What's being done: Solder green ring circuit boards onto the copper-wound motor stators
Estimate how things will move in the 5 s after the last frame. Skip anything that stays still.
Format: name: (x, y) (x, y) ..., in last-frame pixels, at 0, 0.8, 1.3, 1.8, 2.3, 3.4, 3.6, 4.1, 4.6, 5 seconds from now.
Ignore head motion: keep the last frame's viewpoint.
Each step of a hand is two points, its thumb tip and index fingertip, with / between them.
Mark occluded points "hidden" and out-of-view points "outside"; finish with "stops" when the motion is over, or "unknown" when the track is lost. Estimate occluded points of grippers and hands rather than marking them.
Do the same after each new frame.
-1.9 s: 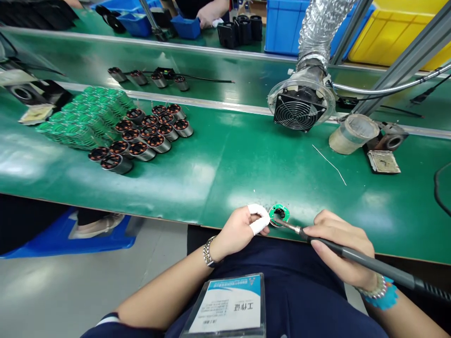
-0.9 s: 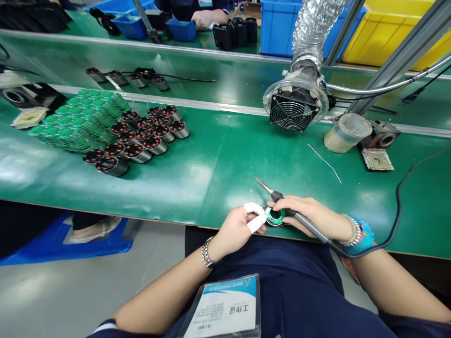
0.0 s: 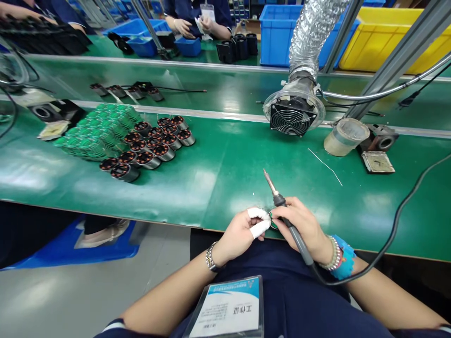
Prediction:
soldering iron: (291, 227) (348, 260) (342, 260) (325, 237) (300, 226) (299, 225) (298, 225) (298, 225) (298, 225) (308, 221)
left hand: (274, 223)/(270, 225) (272, 223)/(270, 225) (272, 223)/(270, 224) (271, 223)/(269, 224) (268, 223)/(266, 224) (266, 221)/(265, 233) (261, 228)/(264, 223) (268, 224)/(266, 231) (272, 224)/(265, 228) (271, 230)/(279, 220)
right hand: (279, 221)/(271, 216) (314, 248)/(301, 238) (311, 247)/(297, 241) (304, 234)/(298, 220) (280, 227)/(280, 210) (280, 228)/(279, 212) (280, 228)/(279, 213) (280, 229)/(279, 213) (280, 229)/(280, 214) (287, 228)/(292, 204)

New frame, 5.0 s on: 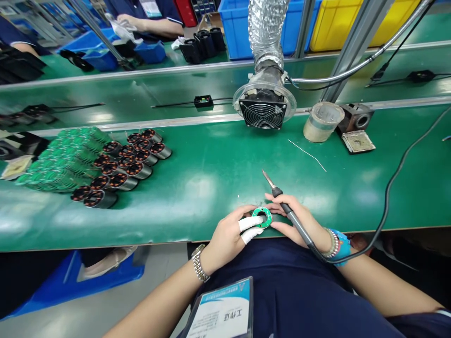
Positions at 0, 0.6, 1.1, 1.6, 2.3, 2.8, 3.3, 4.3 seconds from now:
soldering iron: (291, 215) (292, 207) (286, 217) (284, 207) (280, 208) (290, 227) (288, 218) (286, 218)
left hand: (258, 231)/(264, 219) (259, 230)/(265, 220) (260, 230)/(263, 221) (260, 229)/(263, 221) (261, 230)/(263, 222) (268, 233)/(256, 204) (250, 223)/(257, 217) (250, 222)/(255, 221)
right hand: (273, 225)/(273, 201) (272, 217)/(271, 197) (270, 226)/(265, 208) (271, 223)/(266, 206) (271, 217)/(266, 209) (273, 232)/(272, 215) (272, 227)/(268, 211) (271, 227)/(267, 210)

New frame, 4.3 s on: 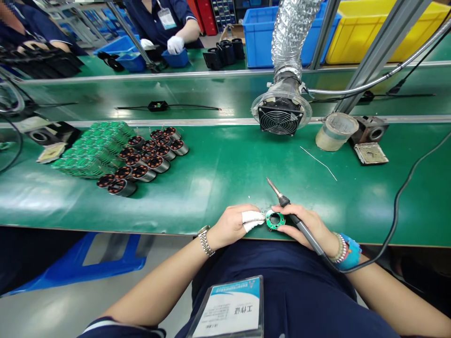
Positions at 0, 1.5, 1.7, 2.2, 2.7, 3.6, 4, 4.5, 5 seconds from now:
soldering iron: (297, 222) (299, 223) (301, 223) (300, 224) (299, 225) (299, 223) (299, 224) (313, 222) (343, 170)
motor stator with green ring board: (275, 220) (280, 219) (282, 219) (281, 220) (281, 220) (281, 220) (282, 220) (281, 220) (248, 170)
left hand: (261, 223)/(265, 222) (265, 228)/(272, 222) (265, 229)/(272, 222) (271, 220)/(269, 233) (269, 224)/(272, 226) (276, 223)/(274, 221) (280, 217)/(271, 211) (290, 234)/(283, 209) (257, 177)/(251, 165)
right hand: (280, 229)/(279, 212) (281, 229)/(284, 212) (282, 230)/(286, 213) (281, 231)/(284, 215) (281, 231)/(284, 215) (281, 230)/(284, 214) (281, 230)/(284, 214) (297, 226)/(298, 211) (326, 172)/(330, 160)

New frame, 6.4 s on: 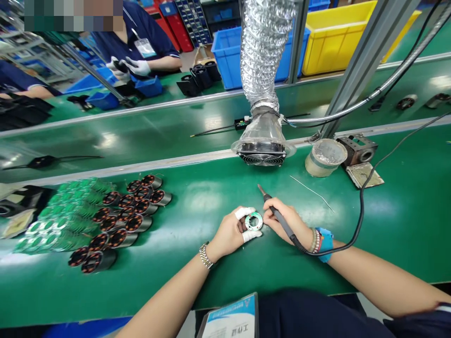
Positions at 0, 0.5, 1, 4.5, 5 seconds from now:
soldering iron: (279, 217) (278, 230) (271, 222) hidden (437, 214)
motor stator with green ring board: (253, 222) (248, 225) (247, 226) (130, 159) (130, 159)
bunch of green ring board panels: hidden hidden hidden (54, 216) (107, 223)
left hand: (262, 235)/(255, 214) (264, 232)/(253, 218) (264, 233)/(254, 218) (41, 231)/(42, 229) unknown
right hand: (267, 219)/(264, 212) (271, 230)/(265, 219) (267, 225)/(257, 214) unknown

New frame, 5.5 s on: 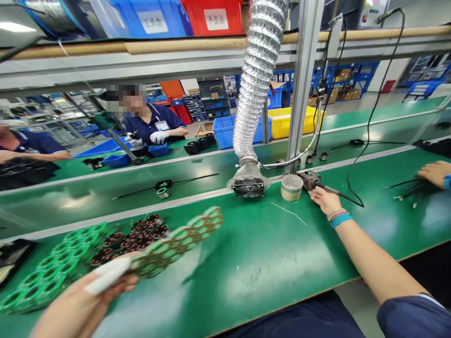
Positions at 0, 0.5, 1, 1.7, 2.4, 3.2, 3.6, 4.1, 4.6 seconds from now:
soldering iron: (323, 188) (328, 195) stops
bunch of green ring board panels: (184, 250) (255, 245) (256, 265) (245, 265) (245, 266) (244, 269) (246, 265) (262, 252) (285, 209)
green ring board panel: hidden hidden hidden hidden hidden hidden hidden (189, 282) (171, 285)
right hand: (312, 188)/(315, 190) (262, 252)/(262, 254) (266, 273)/(265, 272) (263, 268)/(268, 271) (266, 259)/(263, 267) (262, 264)/(270, 274) (268, 253)/(276, 264) (275, 246)/(278, 251) (290, 233)/(288, 235)

